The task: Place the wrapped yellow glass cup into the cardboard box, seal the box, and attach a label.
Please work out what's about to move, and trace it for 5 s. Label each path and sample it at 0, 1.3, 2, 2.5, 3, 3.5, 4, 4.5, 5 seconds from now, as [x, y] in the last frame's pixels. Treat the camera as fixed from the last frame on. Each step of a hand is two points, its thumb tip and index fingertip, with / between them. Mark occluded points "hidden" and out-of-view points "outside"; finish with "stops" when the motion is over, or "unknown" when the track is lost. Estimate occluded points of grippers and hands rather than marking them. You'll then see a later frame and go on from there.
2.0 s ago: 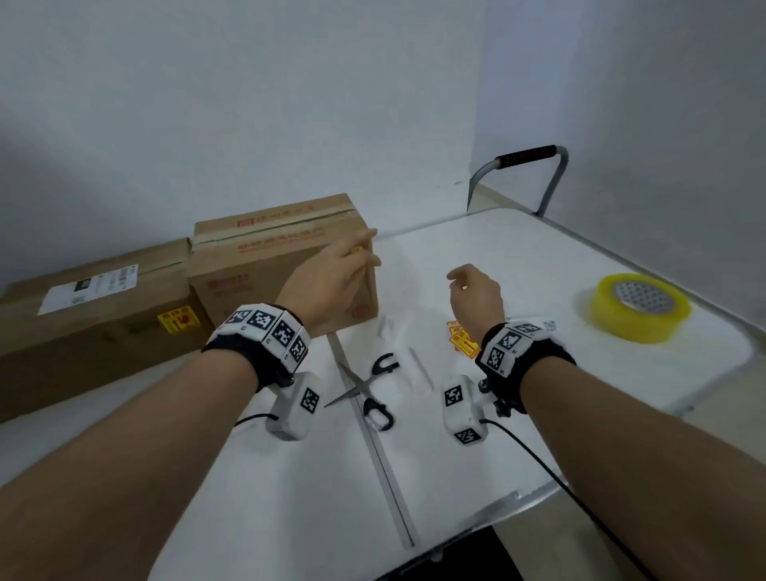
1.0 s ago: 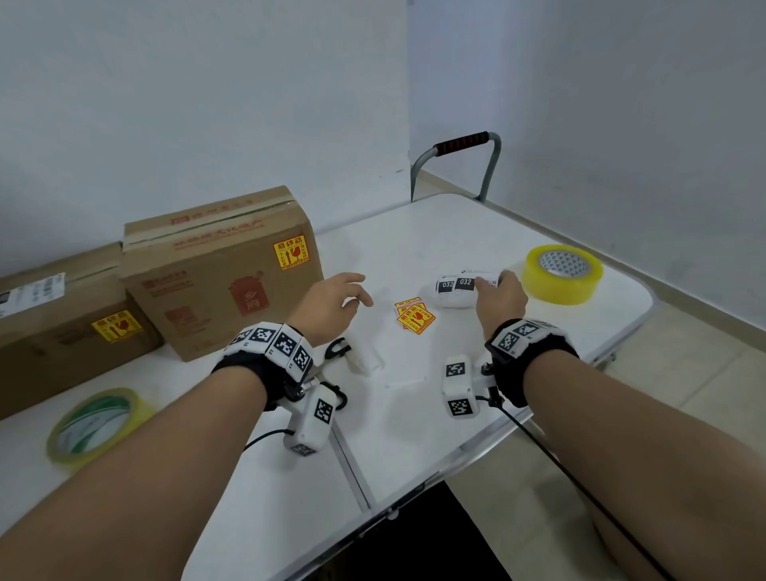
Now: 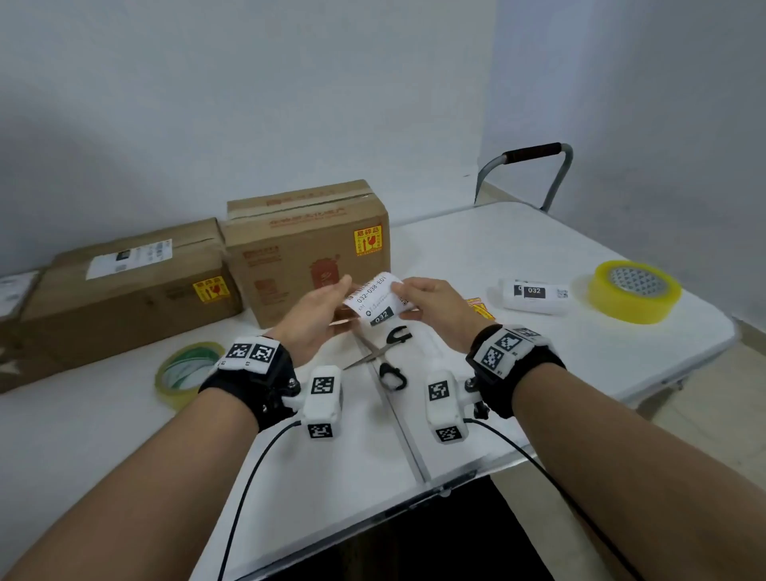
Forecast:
white printed shipping label: [378, 300] [334, 320] [316, 344] [315, 343] [315, 346] [318, 344] [316, 315] [302, 319] [325, 320]
left hand: [348, 276]/[366, 292] [306, 332]/[313, 334] [306, 318]/[314, 320] [308, 319]/[316, 319] [309, 317]/[317, 321] [312, 316]/[320, 322] [288, 322]/[292, 316] [293, 323]/[293, 329] [272, 318]/[271, 322]
right hand: [394, 286]/[384, 293] [342, 308]/[337, 305] [319, 311]/[313, 314] [317, 312]/[313, 316] [313, 313]/[311, 317] [322, 307]/[318, 316] [341, 294]/[334, 301] [321, 292]/[330, 311] [340, 313]/[338, 315]

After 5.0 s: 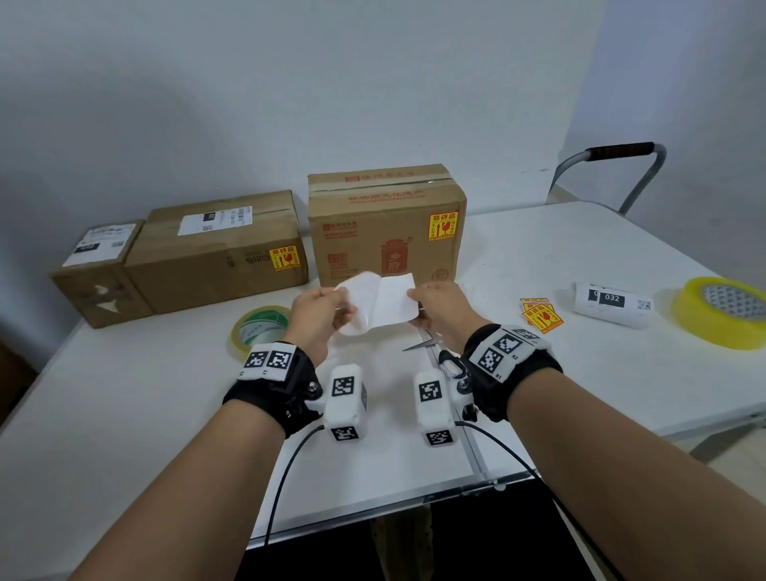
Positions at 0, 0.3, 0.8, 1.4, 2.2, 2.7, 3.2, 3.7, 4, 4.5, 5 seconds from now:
white printed shipping label: [394, 300] [405, 300] [415, 292] [414, 271] [402, 206] [383, 146] [377, 172] [379, 180] stops
blank white label backing paper: [358, 301] [330, 299] [409, 314] stops
left hand: [345, 291]/[343, 295] [291, 294]/[292, 292] [309, 284]/[317, 241] [372, 265]/[374, 265] [360, 219]/[350, 198] [350, 154]/[355, 141] [343, 166]/[351, 163] [353, 173]/[357, 174] stops
right hand: [410, 294]/[409, 296] [446, 302]/[438, 305] [454, 284]/[445, 288] [443, 277]/[445, 255] [442, 200]/[440, 202] [428, 140]/[416, 136] [411, 163]/[403, 165] [412, 175]/[403, 176] [409, 178]/[401, 181] [429, 176]/[421, 177] [383, 184]/[395, 174]

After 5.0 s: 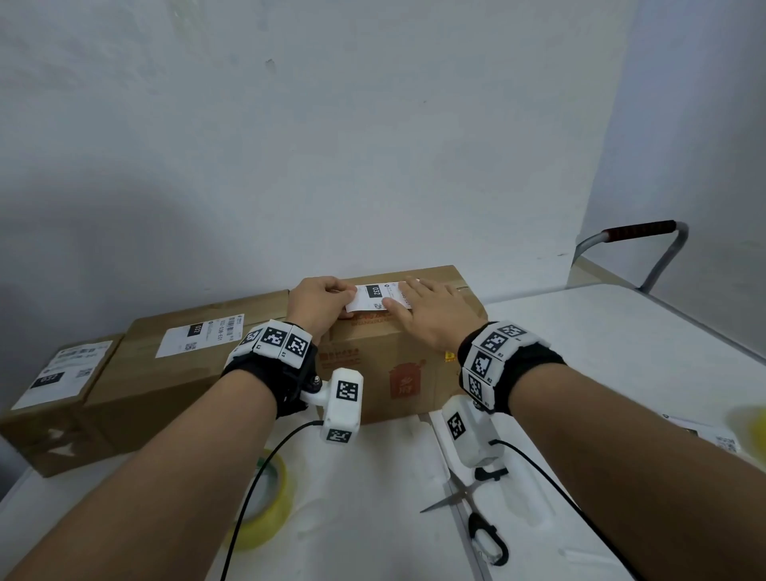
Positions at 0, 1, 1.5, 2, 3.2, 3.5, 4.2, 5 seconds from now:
white printed shipping label: [384, 296] [360, 299] [360, 302] [354, 303] [383, 301] stops
left hand: [352, 288]/[356, 289] [345, 291]/[353, 289] [344, 294]/[348, 289] [318, 292]/[334, 288] [342, 301]/[347, 282] [387, 341]/[377, 298] [363, 347]/[338, 333] [394, 342]/[360, 289]
right hand: [389, 299]/[401, 281] [371, 299]/[366, 297] [375, 308]/[344, 291] [377, 308]/[338, 290] [422, 298]/[394, 286] [374, 315]/[374, 314] [405, 318]/[426, 297] [407, 294]/[431, 275]

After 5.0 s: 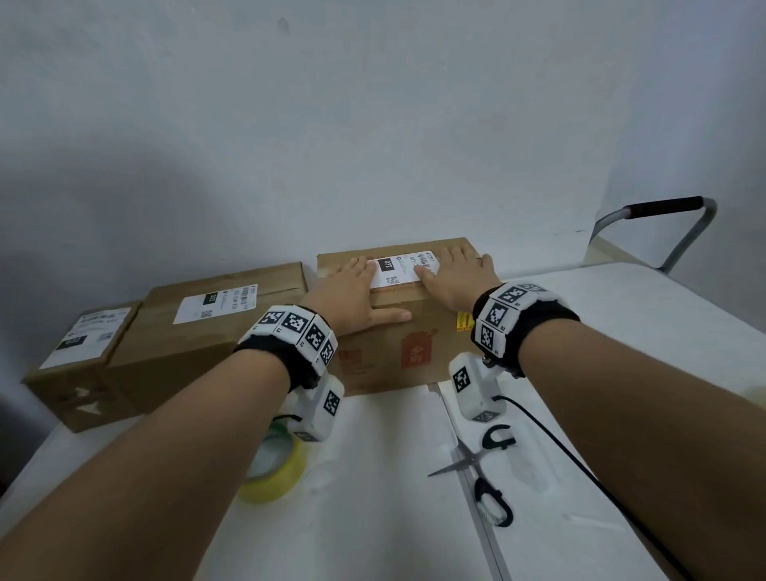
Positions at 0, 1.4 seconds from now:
white printed shipping label: [402, 268] [376, 235]
cardboard box with red print: [403, 317] [383, 277]
left hand: [406, 312]/[373, 260] [328, 279]/[335, 248]
right hand: [420, 266]/[444, 247] [454, 275]/[458, 257]

